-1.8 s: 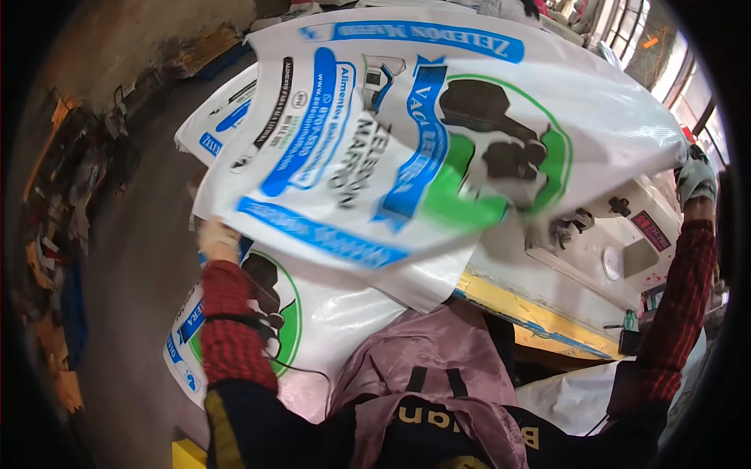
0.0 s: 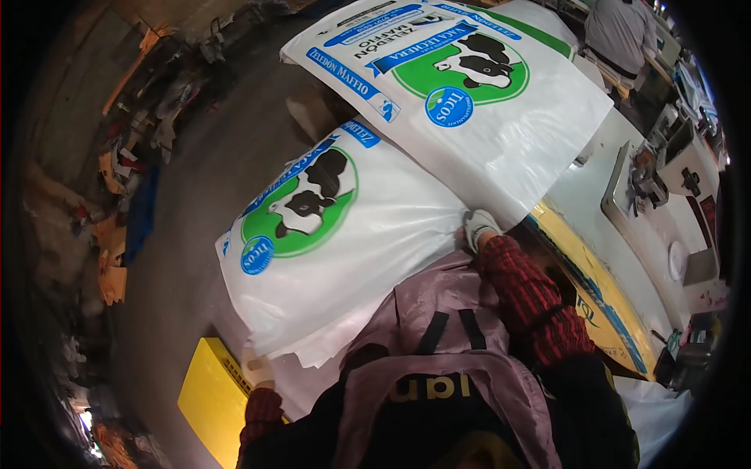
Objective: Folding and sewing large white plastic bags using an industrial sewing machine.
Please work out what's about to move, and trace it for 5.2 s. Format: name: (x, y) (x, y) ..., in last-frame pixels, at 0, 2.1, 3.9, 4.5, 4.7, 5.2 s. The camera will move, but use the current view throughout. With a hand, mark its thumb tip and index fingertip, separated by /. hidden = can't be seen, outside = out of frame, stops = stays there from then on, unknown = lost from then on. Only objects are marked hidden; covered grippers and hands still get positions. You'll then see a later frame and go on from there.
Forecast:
white plastic bag with cow print: (319, 223) (404, 206) stops
white plastic bag with cow print: (464, 82) (509, 88) (570, 135) (568, 141) (585, 123) (571, 141)
left hand: (255, 352)/(249, 344) (469, 42)/(460, 45) (593, 170)/(591, 178) (550, 210)/(544, 187) (579, 224)/(580, 208) (542, 314)/(541, 297)
right hand: (462, 209)/(459, 221) (549, 185)/(551, 187) (588, 228)/(598, 213) (578, 258)/(588, 240) (603, 222)/(606, 213) (580, 243)/(589, 226)

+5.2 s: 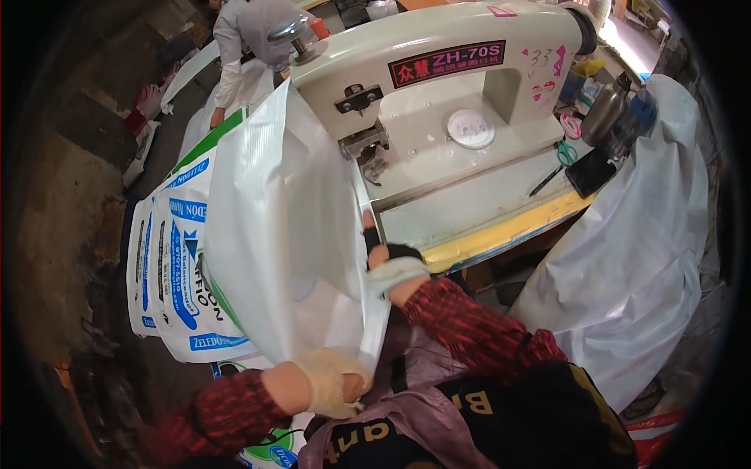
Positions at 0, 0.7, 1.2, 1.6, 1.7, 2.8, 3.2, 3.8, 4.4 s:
white plastic bag with cow print: (270, 234) (262, 227) (255, 203) (253, 225) (251, 219) (184, 288) (204, 289) (220, 403) (268, 405)
left hand: (356, 408)/(349, 393) (401, 365)/(396, 351) (295, 268)/(296, 257) (395, 333)/(391, 319) (392, 305)/(387, 293) (206, 330)/(190, 320) (240, 362)/(242, 364) outside outside
right hand: (372, 267)/(368, 238) (365, 263)/(367, 253) (382, 279)/(377, 244) (364, 248)/(362, 215) (361, 239)/(359, 207) (271, 274)/(260, 258) (288, 139)/(269, 114) (219, 259)/(210, 240) (330, 317)/(335, 308)

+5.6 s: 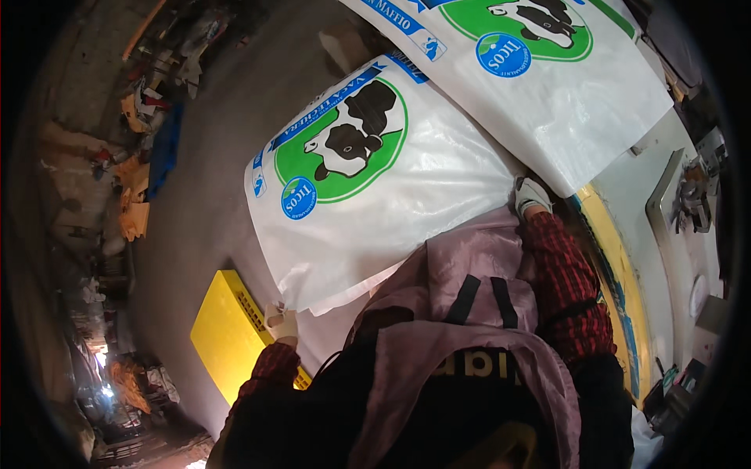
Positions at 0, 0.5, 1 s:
white plastic bag with cow print: (358, 158) (365, 156) (380, 141)
left hand: (289, 305)/(282, 305) (315, 309)/(315, 293) (396, 190)/(387, 191)
right hand: (517, 175)/(524, 186) (517, 187)/(522, 187) (529, 186)/(530, 191)

